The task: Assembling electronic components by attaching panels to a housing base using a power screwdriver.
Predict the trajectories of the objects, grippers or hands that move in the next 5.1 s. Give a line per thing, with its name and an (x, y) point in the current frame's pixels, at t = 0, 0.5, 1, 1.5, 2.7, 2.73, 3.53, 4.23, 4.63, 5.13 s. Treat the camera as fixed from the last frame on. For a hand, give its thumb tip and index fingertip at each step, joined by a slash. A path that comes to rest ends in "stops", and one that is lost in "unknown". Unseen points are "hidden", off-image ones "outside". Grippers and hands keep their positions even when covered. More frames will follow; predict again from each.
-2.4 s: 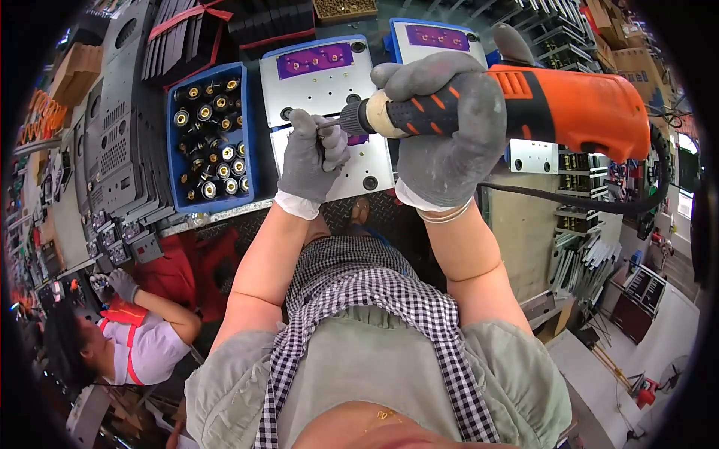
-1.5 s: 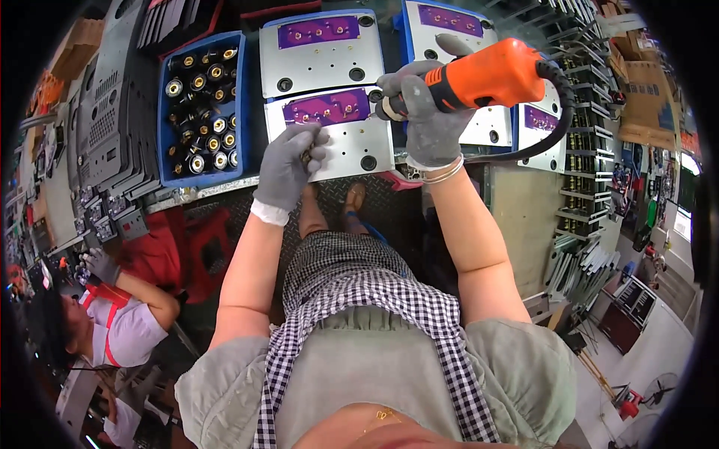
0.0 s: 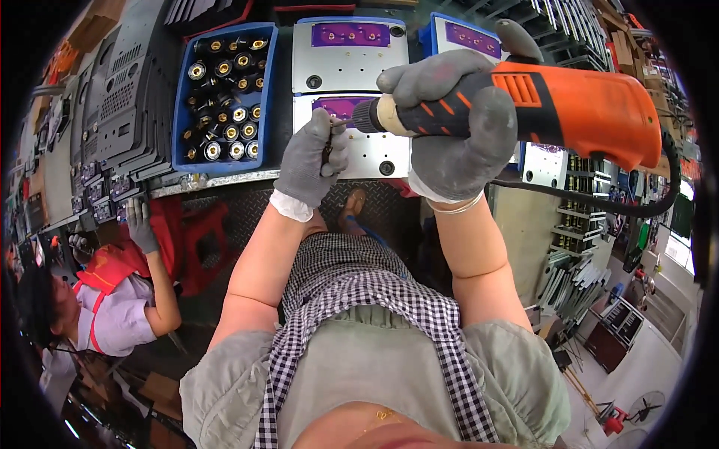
orange power screwdriver: (522, 109) (466, 76) (374, 43) (364, 82) (558, 58) (564, 66) (579, 128) (575, 122) (606, 132) (609, 120)
handful of small brass screws: (329, 144) (312, 142) (279, 159) hidden (349, 83) (355, 82) (447, 130) hidden hidden hidden
left hand: (319, 107)/(334, 128) (300, 106)/(319, 127) (273, 130)/(288, 120) (269, 119)/(277, 116) (350, 39)/(360, 72) (359, 39)/(367, 73) (456, 104)/(457, 106) (458, 104)/(457, 115) (474, 95)/(473, 117) (464, 85)/(467, 111)
right hand: (485, 95)/(444, 87) (406, 64)/(431, 8) (319, 49)/(348, 13) (309, 90)/(313, 53) (538, 43)/(557, 9) (550, 53)/(567, 19) (559, 111)/(574, 102) (568, 111)/(561, 106) (589, 119)/(596, 90) (600, 112)/(599, 79)

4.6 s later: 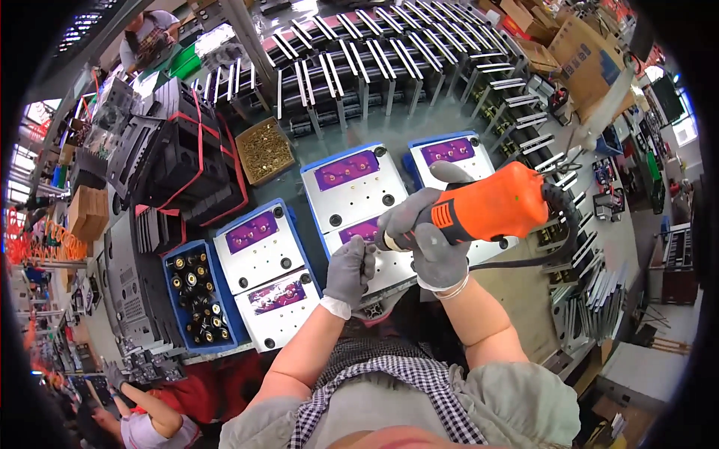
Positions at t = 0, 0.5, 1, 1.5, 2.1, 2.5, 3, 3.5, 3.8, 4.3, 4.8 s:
orange power screwdriver: (461, 213) (447, 204) (444, 201) (435, 197) (410, 191) (371, 184) (359, 198) (420, 183) (429, 175) (435, 167) (429, 183)
handful of small brass screws: hidden hidden hidden hidden (342, 272) (352, 292) hidden hidden hidden hidden hidden
left hand: (357, 234)/(372, 250) (343, 232)/(361, 249) (341, 232)/(356, 253) (335, 236)/(352, 253) (329, 249)/(353, 251) (347, 277)/(361, 267) (333, 274)/(344, 269) (360, 282)/(344, 298) (344, 288)/(341, 289) (356, 285)/(350, 303) (348, 308)/(344, 305)
right hand: (412, 232)/(432, 163) (411, 222)/(422, 151) (403, 220)/(416, 148) (388, 209)/(410, 150) (364, 203)/(383, 152) (327, 206)/(347, 162) (322, 215)/(335, 186) (372, 195)/(397, 149) (384, 188)/(408, 143) (389, 178)/(412, 135) (390, 198)/(405, 157)

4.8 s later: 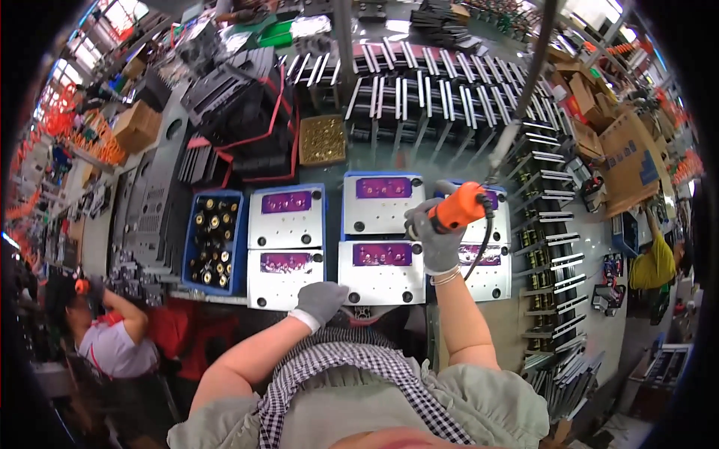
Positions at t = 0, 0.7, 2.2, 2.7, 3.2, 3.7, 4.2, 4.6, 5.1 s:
orange power screwdriver: (449, 212) (444, 215) (418, 227) (421, 220) (415, 220) (415, 221) (412, 207) (408, 215) (413, 222)
silver metal panel with purple plate: (382, 272) (367, 271) stops
handful of small brass screws: hidden (344, 270) (339, 249) (338, 250) (337, 258) (339, 257) (328, 256) stops
left hand: (343, 299)/(340, 296) (351, 242)/(355, 250) (331, 227)/(346, 240) (332, 227)/(346, 240) (329, 230)/(345, 240) (331, 230)/(346, 239) (319, 228)/(335, 237) (315, 232)/(326, 233) (321, 244)/(329, 240)
right hand: (415, 213)/(438, 186) (405, 214)/(434, 172) (416, 216)/(399, 196) (419, 212)/(395, 189) (399, 217)/(407, 170) (401, 214)/(383, 202) (377, 201)/(406, 172) (368, 212)/(402, 170) (380, 214)/(379, 194)

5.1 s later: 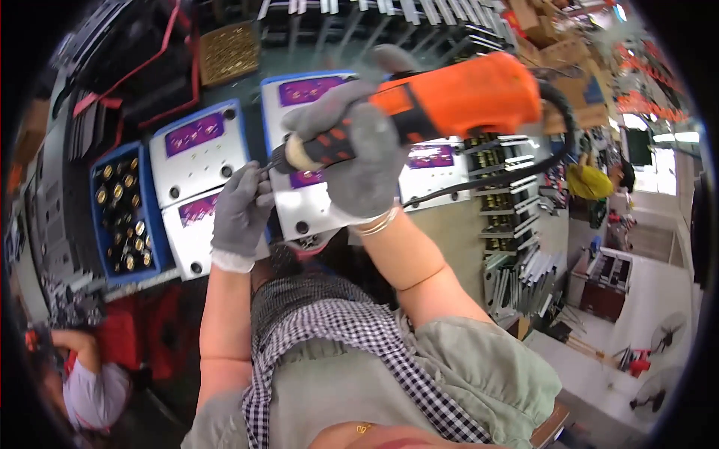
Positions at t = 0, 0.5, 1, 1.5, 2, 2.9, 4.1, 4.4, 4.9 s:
orange power screwdriver: (402, 114) (393, 121) (386, 119) (384, 121) (342, 113) (381, 122) (417, 50) (410, 62) (408, 56)
handful of small brass screws: (255, 189) (258, 191) (259, 192) (259, 190) (295, 226) (257, 194) (309, 143) (304, 141) (300, 131)
left hand: (248, 173)/(256, 165) (241, 165)/(260, 171) (236, 165)/(259, 169) (234, 162)/(259, 163) (291, 204)/(303, 196) (240, 163)/(266, 172) (308, 118)/(316, 116) (302, 116)/(309, 119) (307, 108)/(312, 112)
right hand: (355, 105)/(339, 82) (390, 115)/(332, 107) (363, 121)/(357, 70) (360, 121)/(366, 54) (293, 124)/(317, 83) (357, 128)/(367, 44) (387, 39)/(406, 29) (370, 57)/(397, 37) (363, 48)/(396, 29)

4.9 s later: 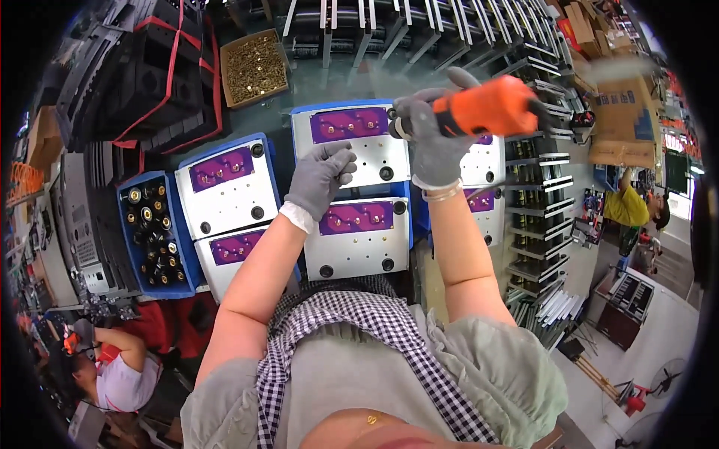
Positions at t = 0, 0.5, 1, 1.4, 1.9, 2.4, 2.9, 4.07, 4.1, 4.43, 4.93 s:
orange power screwdriver: (461, 113) (477, 132) (457, 119) (439, 109) (392, 60) (356, 73) (373, 82) (525, 251) (531, 271) (541, 374) (558, 232)
handful of small brass screws: (334, 170) (329, 163) (308, 164) (302, 164) (310, 181) (308, 185) hidden hidden hidden hidden (439, 250)
left hand: (343, 145)/(348, 147) (316, 130)/(333, 141) (286, 133)/(315, 143) (277, 133)/(311, 147) (304, 155)/(322, 147) (303, 164)/(314, 150) (288, 154)/(297, 153) (349, 176)/(362, 194) (357, 182)/(369, 203) (444, 257)/(445, 277) (448, 235)/(454, 231)
right hand: (407, 99)/(448, 71) (446, 135)/(472, 48) (426, 124)/(451, 35) (411, 108)/(416, 32) (333, 56)/(368, 20) (302, 84)/(318, 62) (311, 92)/(347, 40) (513, 255)/(530, 167) (518, 277)/(535, 192) (535, 369)/(566, 332) (539, 215)/(551, 215)

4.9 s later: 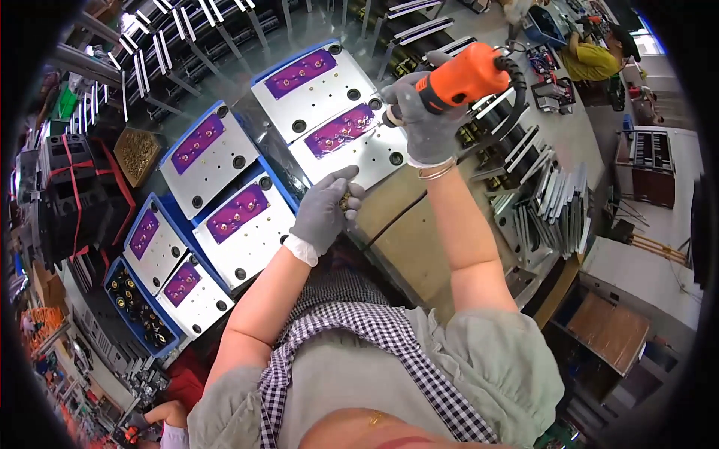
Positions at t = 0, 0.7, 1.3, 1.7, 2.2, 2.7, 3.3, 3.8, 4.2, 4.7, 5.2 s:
orange power screwdriver: (444, 89) (439, 91) (433, 79) (434, 79) (440, 82) (440, 88) (415, 59) (366, 72) (360, 83) (355, 90) (353, 92)
handful of small brass screws: (345, 200) (331, 191) (333, 193) (333, 194) (333, 191) (332, 192) hidden hidden hidden (294, 183) (294, 180)
left hand: (340, 179)/(356, 171) (325, 171)/(336, 163) (326, 172)/(339, 166) (328, 173)/(341, 166) (329, 173)/(341, 165) (325, 171)/(337, 163) (311, 147)/(326, 151) (281, 149)/(301, 151) (279, 151)/(297, 156) (269, 154)/(289, 162) (270, 154)/(288, 162)
right hand: (396, 88)/(416, 77) (387, 99)/(405, 85) (385, 88)/(411, 58) (400, 86)/(405, 71) (393, 92)/(416, 57) (393, 101)/(415, 61) (366, 86)/(375, 22) (312, 114)/(309, 28) (305, 134)/(299, 43) (300, 148)/(294, 55) (299, 153)/(293, 53)

